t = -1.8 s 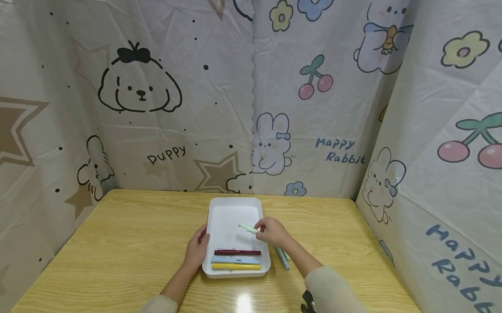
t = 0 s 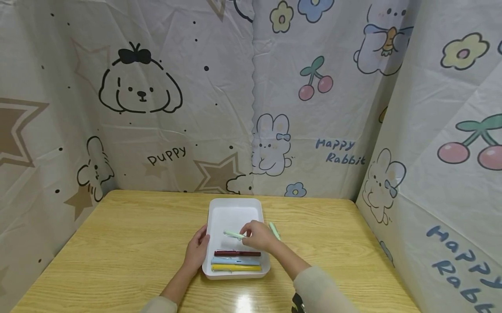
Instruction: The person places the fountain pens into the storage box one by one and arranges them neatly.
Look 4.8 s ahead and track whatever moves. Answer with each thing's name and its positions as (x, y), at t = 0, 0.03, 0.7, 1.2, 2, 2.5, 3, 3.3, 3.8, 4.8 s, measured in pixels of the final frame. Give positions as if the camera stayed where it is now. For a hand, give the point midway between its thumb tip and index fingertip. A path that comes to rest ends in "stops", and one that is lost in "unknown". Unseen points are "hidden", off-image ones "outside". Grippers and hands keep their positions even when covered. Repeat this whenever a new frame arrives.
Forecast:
light green fountain pen: (243, 237) (243, 237) (240, 239) (238, 241) (237, 244) (237, 244) (236, 244) stops
right hand: (241, 236) (241, 236) (239, 238) (237, 240) (236, 242) stops

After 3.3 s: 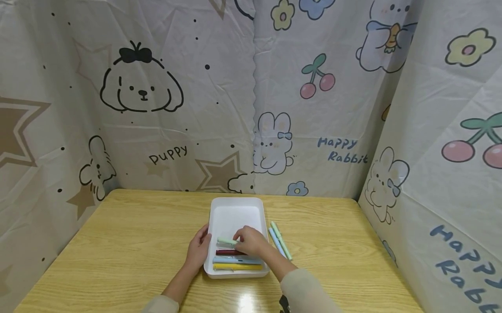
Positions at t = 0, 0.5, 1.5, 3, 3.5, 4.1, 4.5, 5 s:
right hand: (236, 241) (235, 242) (234, 243) (235, 238) (238, 232) (248, 224) (256, 223) (264, 220)

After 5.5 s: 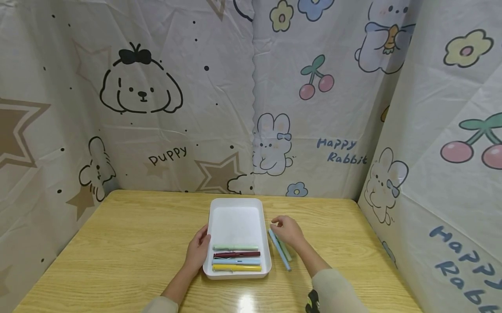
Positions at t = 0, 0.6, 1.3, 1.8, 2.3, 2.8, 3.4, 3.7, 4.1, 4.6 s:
right hand: (270, 222) (277, 226) (278, 232) (279, 234) (279, 235) (279, 236) (278, 238) (279, 238) (282, 235) (280, 232)

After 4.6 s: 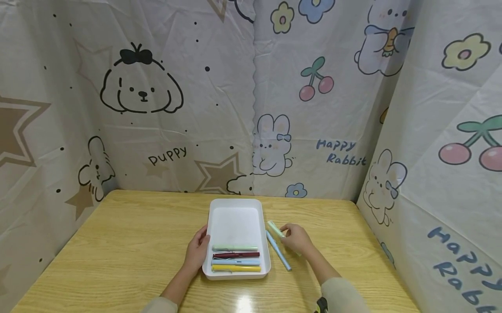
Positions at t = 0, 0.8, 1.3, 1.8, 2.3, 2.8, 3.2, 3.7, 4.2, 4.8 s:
light green fountain pen: (284, 237) (284, 236) (282, 235) (279, 234) (276, 234) (273, 233) (270, 233) (266, 232) (261, 232) (256, 232)
right hand: (279, 233) (279, 232) (277, 231) (274, 231) (273, 231) (269, 230) (266, 230) (263, 230) (259, 230) (254, 230)

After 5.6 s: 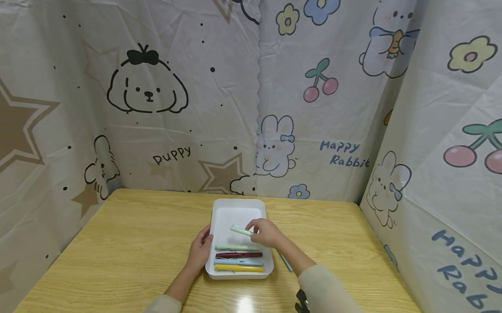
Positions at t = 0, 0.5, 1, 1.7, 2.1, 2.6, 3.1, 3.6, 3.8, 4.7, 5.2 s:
light green fountain pen: (251, 234) (247, 236) (243, 238) (242, 239) (240, 240) (239, 240) stops
right hand: (249, 232) (244, 234) (241, 237) (240, 238) stops

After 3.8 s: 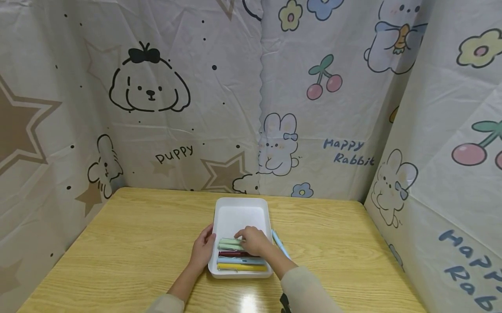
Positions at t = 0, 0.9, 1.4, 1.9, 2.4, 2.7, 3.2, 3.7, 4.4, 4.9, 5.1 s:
right hand: (238, 238) (239, 239) (240, 235) (242, 229) (247, 224) (253, 220) (262, 219) (271, 223) (277, 230) (277, 234) (277, 234)

